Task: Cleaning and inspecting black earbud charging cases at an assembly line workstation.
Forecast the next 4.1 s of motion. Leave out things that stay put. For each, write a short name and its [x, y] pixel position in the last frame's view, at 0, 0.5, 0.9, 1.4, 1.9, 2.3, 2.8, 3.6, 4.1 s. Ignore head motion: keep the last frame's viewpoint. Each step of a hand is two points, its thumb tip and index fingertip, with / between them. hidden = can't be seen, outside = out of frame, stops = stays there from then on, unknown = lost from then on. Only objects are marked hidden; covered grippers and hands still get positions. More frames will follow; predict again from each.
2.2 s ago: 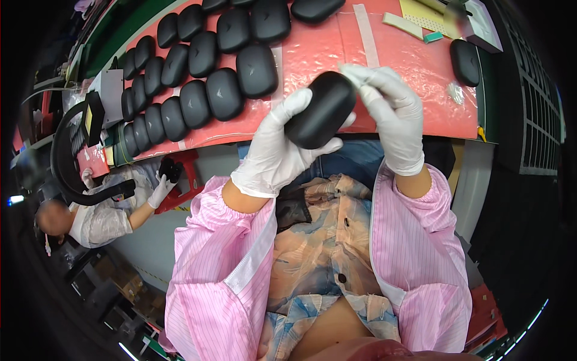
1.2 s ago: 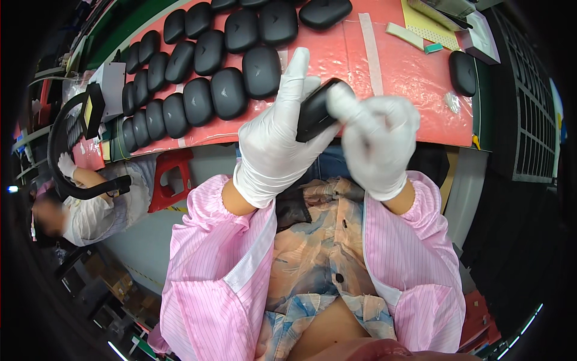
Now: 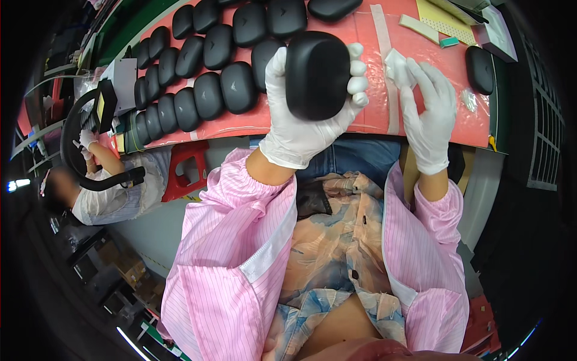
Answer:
black earbud charging case: [317, 76] [326, 80] [365, 88] [458, 73] [541, 106] hidden hidden hidden hidden
black earbud charging case: [480, 69] [480, 69] [480, 69] [474, 59] hidden hidden hidden hidden hidden
black earbud charging case: [334, 6] [334, 6] [334, 6] [334, 6] [355, 20] [402, 68] [359, 98] [327, 125] [215, 175]
small white cleaning wipe: [397, 68] [325, 102] [415, 72] [415, 72] [415, 72] [415, 72] [415, 72] [415, 72] [402, 71]
left hand: [277, 46]/[354, 46] [282, 45]/[351, 49] [367, 80]/[364, 55] [346, 29]/outside [350, 34]/[342, 2] [386, 75]/[386, 36] [367, 130]/[347, 61] [289, 78]/[349, 76] [176, 179]/[235, 141]
right hand: [408, 87]/[410, 65] [362, 113]/[338, 103] [377, 118]/[396, 68] [460, 80]/[468, 70] [543, 110]/[551, 114] [527, 96]/[536, 78] [379, 119]/[368, 71] [476, 114]/[477, 98] [410, 77]/[407, 64]

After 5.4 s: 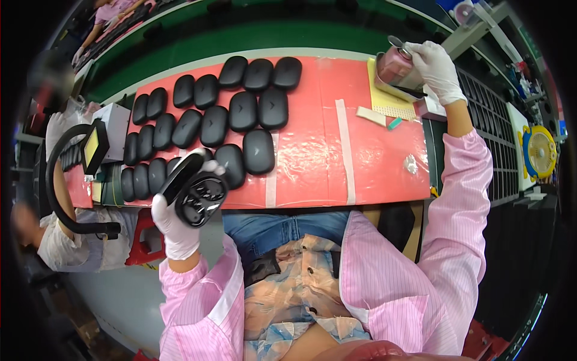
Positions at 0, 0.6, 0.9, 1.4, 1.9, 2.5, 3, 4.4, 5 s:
black earbud charging case: [198, 194] [257, 175] [264, 184] [269, 183] [272, 179] [281, 179] [285, 171] [313, 186] [321, 188]
small white cleaning wipe: [410, 50] [304, 163] [294, 169] [294, 167] [299, 161] [317, 173] [313, 176] [337, 163] [354, 157]
left hand: [147, 197]/[196, 156] [202, 151]/[271, 124] [208, 162]/[278, 137] [224, 159]/[287, 131] [234, 157]/[284, 126] [221, 159]/[280, 133] [225, 143]/[285, 126] [277, 146]/[326, 150] [286, 139]/[327, 152]
right hand: [415, 53]/[409, 46] [329, 167]/[304, 161] [317, 169]/[293, 166] [322, 171]/[301, 165] [326, 167]/[307, 162] [326, 183]/[312, 180] [327, 187]/[312, 176] [347, 176]/[332, 166] [355, 171]/[359, 146]

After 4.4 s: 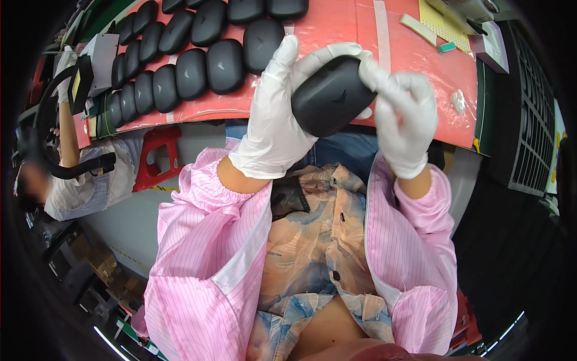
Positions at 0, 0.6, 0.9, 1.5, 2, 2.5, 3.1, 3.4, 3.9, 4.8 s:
black earbud charging case: [334, 96] [345, 100] [344, 104] [338, 91] [466, 72] [470, 82] stops
black earbud charging case: hidden hidden hidden hidden hidden hidden outside hidden [387, 27] [386, 85]
small white cleaning wipe: [371, 71] [393, 71] [398, 69] [379, 51] [388, 54] [388, 54] [388, 54] [388, 54] hidden hidden
left hand: [284, 37]/[356, 52] [297, 27]/[358, 56] [333, 109]/[342, 82] [343, 136]/[323, 41] [363, 12]/outside unknown
right hand: [383, 92]/[365, 73] [392, 89]/[403, 58] [372, 110]/[382, 71] [392, 71]/[379, 53] [459, 87]/[478, 71] [470, 93]/[482, 87] [473, 98]/[484, 92] [477, 89]/[489, 83] [384, 73]/[402, 10] [406, 108]/[409, 105]

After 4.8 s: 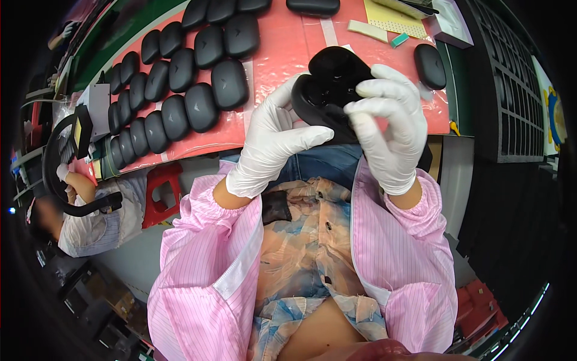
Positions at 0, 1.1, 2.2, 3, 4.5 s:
black earbud charging case: [330, 97] [164, 185] [159, 179] [198, 152] [247, 135]
small white cleaning wipe: hidden [332, 69] [194, 132] [222, 128] [234, 90]
left hand: [331, 136]/[320, 80] [147, 197]/[158, 176] [115, 204]/[147, 134] [154, 144]/[205, 91] [194, 96]/[253, 89]
right hand: [354, 112]/[354, 109] [342, 76]/[329, 65] [232, 128]/[201, 127] [256, 119]/[228, 126] [276, 78]/[238, 85]

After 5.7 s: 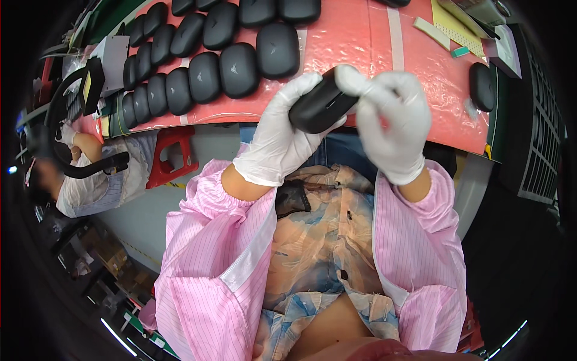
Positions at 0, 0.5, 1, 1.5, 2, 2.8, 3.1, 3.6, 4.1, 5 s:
black earbud charging case: [325, 100] [327, 100] [329, 102] [344, 100] [355, 90] [343, 103] [344, 99] [341, 96] [333, 91] [343, 89]
small white cleaning wipe: [349, 79] [357, 78] [362, 70] [377, 71] [338, 104] [377, 79] [400, 52] [363, 61] [410, 73] [341, 142]
left hand: [301, 73]/[327, 77] [308, 76]/[332, 82] [310, 75]/[334, 81] [318, 70]/[359, 68] [348, 110]/[348, 52] [353, 116]/[323, 41] [318, 66]/[346, 71] [300, 51]/[352, 64] [296, 46]/[356, 60] [305, 40]/[378, 50]
right hand: [365, 98]/[348, 75] [371, 102]/[358, 73] [372, 94]/[362, 67] [386, 86]/[379, 62] [367, 123]/[344, 98] [377, 105]/[370, 71] [412, 69]/[397, 52] [394, 83]/[364, 60] [422, 95]/[412, 74] [372, 140]/[350, 135]

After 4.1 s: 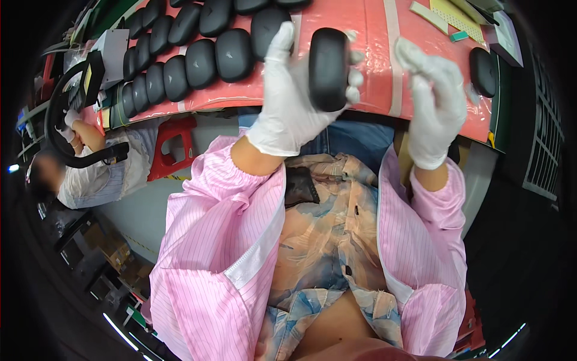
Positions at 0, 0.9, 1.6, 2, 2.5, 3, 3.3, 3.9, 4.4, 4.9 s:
black earbud charging case: [482, 72] [482, 72] [482, 72] [482, 72] [482, 72] [482, 72] [482, 72] [482, 72] [483, 60] hidden
black earbud charging case: [328, 69] [338, 68] [335, 72] [312, 60] [323, 57] [328, 47] [343, 64] [354, 53] [482, 81] hidden
small white cleaning wipe: [408, 55] [342, 124] [362, 64] [417, 65] hidden [327, 34] [366, 22] [422, 60] [441, 66] [441, 66]
left hand: [289, 26]/[351, 39] [298, 20]/[374, 30] [302, 23]/[370, 37] [275, 18]/[340, 19] [285, 17]/[345, 21] [289, 4]/[353, 14] [297, 15]/[359, 21] [319, 5]/[378, 16] outside outside
right hand: [420, 74]/[408, 52] [370, 121]/[346, 112] [390, 84]/[366, 65] [422, 75]/[424, 57] unknown

